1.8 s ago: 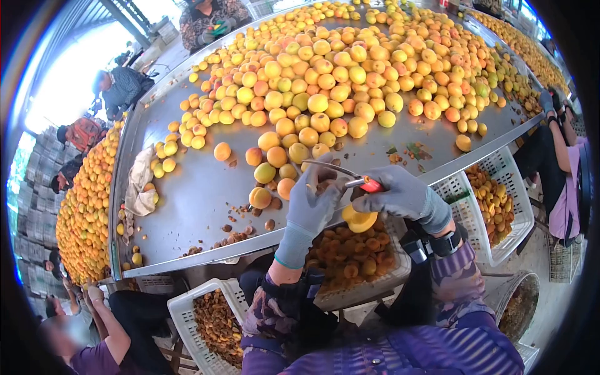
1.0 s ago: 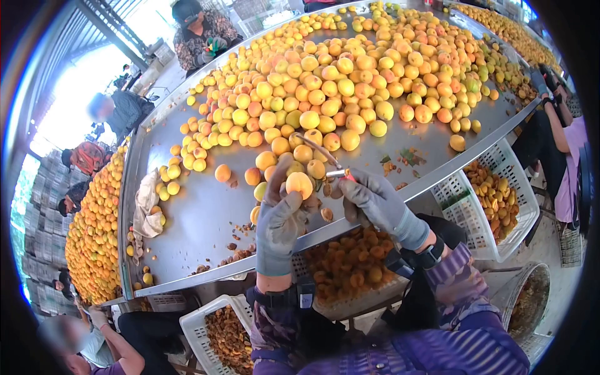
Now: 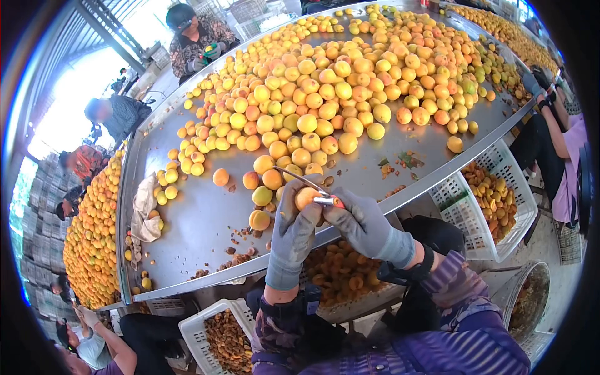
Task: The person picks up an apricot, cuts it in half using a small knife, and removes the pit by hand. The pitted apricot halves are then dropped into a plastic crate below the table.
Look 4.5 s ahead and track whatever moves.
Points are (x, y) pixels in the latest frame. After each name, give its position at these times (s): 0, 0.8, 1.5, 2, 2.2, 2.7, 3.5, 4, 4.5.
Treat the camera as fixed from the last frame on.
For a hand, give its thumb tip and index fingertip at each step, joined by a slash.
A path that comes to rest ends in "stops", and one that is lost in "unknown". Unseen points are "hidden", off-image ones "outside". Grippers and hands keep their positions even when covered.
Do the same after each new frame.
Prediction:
orange apricot: (307, 199) (306, 192) (298, 191) (300, 189) (298, 188) (302, 190) (297, 191) stops
left hand: (313, 207)/(315, 183) (301, 191)/(307, 177) (294, 200)/(298, 170) (301, 197)/(300, 168) (293, 197)/(304, 173) (287, 195)/(302, 172) (295, 195)/(285, 172) (302, 199)/(287, 171) (295, 198)/(286, 173)
right hand: (328, 215)/(328, 208) (322, 201)/(336, 191) (329, 210)/(331, 216) (323, 214)/(322, 201) (322, 215)/(322, 196) (320, 214)/(320, 194) (318, 219)/(326, 205) (318, 219)/(327, 203) (330, 213)/(319, 203)

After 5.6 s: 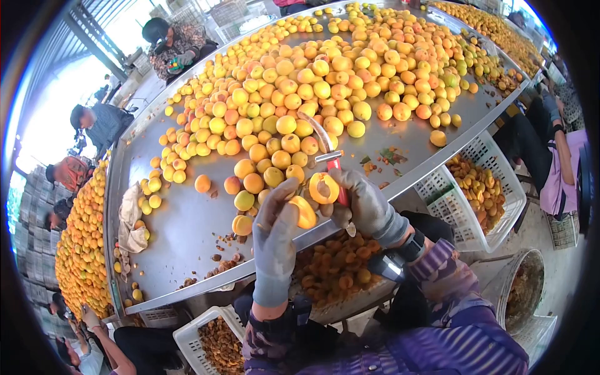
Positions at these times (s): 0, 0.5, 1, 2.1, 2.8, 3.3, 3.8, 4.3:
small curved knife with red handle: (331, 159) (319, 172) (328, 167) (299, 200) (314, 211) (315, 182) (303, 202) (300, 204)
orange apricot: (313, 199) (316, 202) (325, 205) (303, 210) (329, 256) hidden hidden hidden
yellow-orange apricot: (243, 225) (243, 225) (243, 225) (243, 225) (249, 212) (257, 197) (274, 198) (280, 197)
left hand: (290, 204)/(293, 182) (315, 206)/(307, 186) (330, 214)/(317, 187) (300, 217)/(306, 197) (263, 210)/(248, 191) (253, 209)/(249, 184) (247, 208)/(267, 177) (255, 210)/(268, 174)
right hand: (336, 168)/(325, 191) (327, 181)/(320, 196) (329, 180)/(327, 203) (309, 217)/(311, 195) (324, 226)/(322, 228) (319, 197)/(307, 201) (310, 215)/(305, 219) (306, 223)/(299, 211)

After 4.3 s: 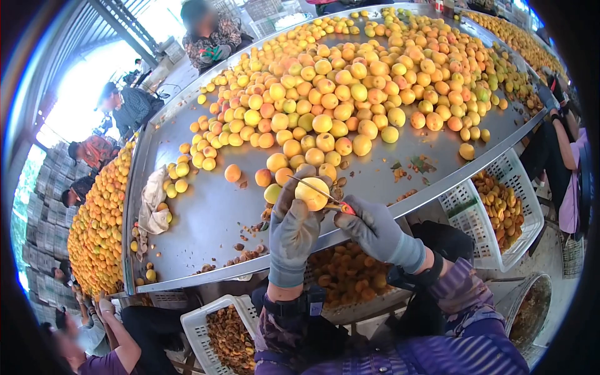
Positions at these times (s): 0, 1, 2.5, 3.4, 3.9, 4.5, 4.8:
small curved knife with red handle: (335, 202) (327, 208) (330, 209) (323, 210) (349, 173) (339, 176) (333, 201)
yellow-orange apricot: (312, 193) (308, 199) (308, 200) (306, 198) (332, 201) (346, 200) (352, 200)
left hand: (292, 203)/(306, 169) (322, 203)/(305, 174) (328, 204)/(308, 176) (308, 200)/(299, 176) (327, 200)/(323, 173) (315, 197)/(328, 181) (299, 200)/(325, 195)
right hand: (338, 220)/(332, 208) (330, 228)/(331, 204) (332, 228)/(331, 202) (326, 230)/(327, 217) (352, 193)/(345, 190) (328, 196)/(335, 192) (329, 211)/(336, 200)

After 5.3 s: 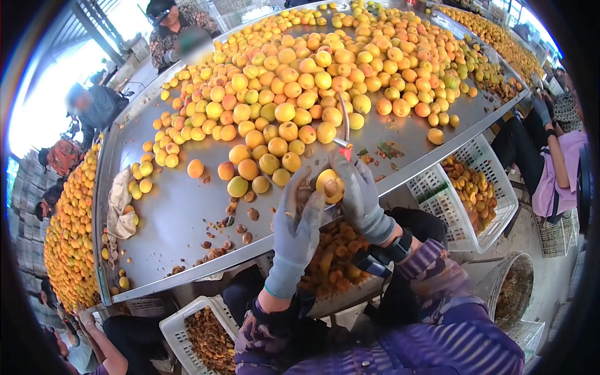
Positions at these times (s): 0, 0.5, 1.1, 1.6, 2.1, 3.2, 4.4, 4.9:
small curved knife with red handle: (346, 145) (350, 142) (365, 120) (361, 111) (369, 118) (351, 117) (284, 186) (286, 182)
yellow-orange apricot: (329, 187) (312, 192) (302, 197) (310, 196) (314, 193) hidden hidden hidden
greenish-yellow apricot: (238, 187) (238, 187) (238, 187) (238, 187) (238, 187) (242, 183) (269, 183) (269, 184)
left hand: (320, 196)/(308, 174) (319, 198)/(305, 182) (320, 206)/(310, 175) (327, 208)/(310, 165) (306, 189)/(317, 176) (244, 195)/(233, 176) (287, 200)/(267, 160) (276, 197)/(272, 162)
right hand: (336, 159)/(326, 167) (339, 151)/(328, 160) (334, 136)/(324, 141) (353, 122)/(331, 141) (372, 108)/(350, 129) (342, 122)/(329, 140) (299, 191)/(294, 213) (298, 193)/(285, 194)

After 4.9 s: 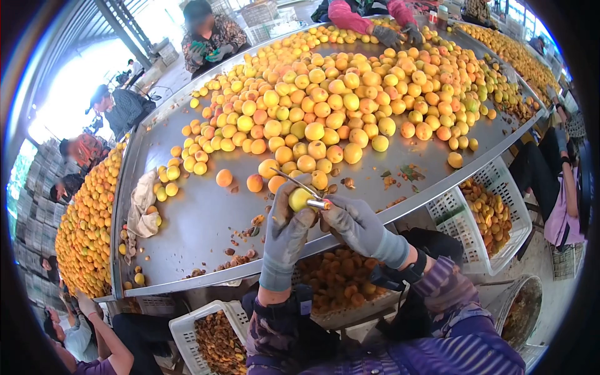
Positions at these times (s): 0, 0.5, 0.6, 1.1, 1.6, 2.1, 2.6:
small curved knife with red handle: (317, 200) (325, 198) (327, 196) (350, 164) (340, 183) (327, 203) (333, 200)
greenish-yellow apricot: (301, 200) (307, 202) (308, 202) (296, 193) (301, 196) (312, 199) (315, 201)
left hand: (308, 212)/(304, 180) (320, 211)/(311, 187) (322, 210)/(312, 187) (284, 203)/(292, 172) (298, 208)/(295, 175) (319, 213)/(305, 181) (318, 218)/(312, 181)
right hand: (328, 210)/(314, 210) (331, 214)/(319, 217) (331, 210)/(316, 213) (347, 177)/(361, 174) (348, 197)/(338, 206) (335, 215)/(333, 211) (356, 194)/(343, 239)

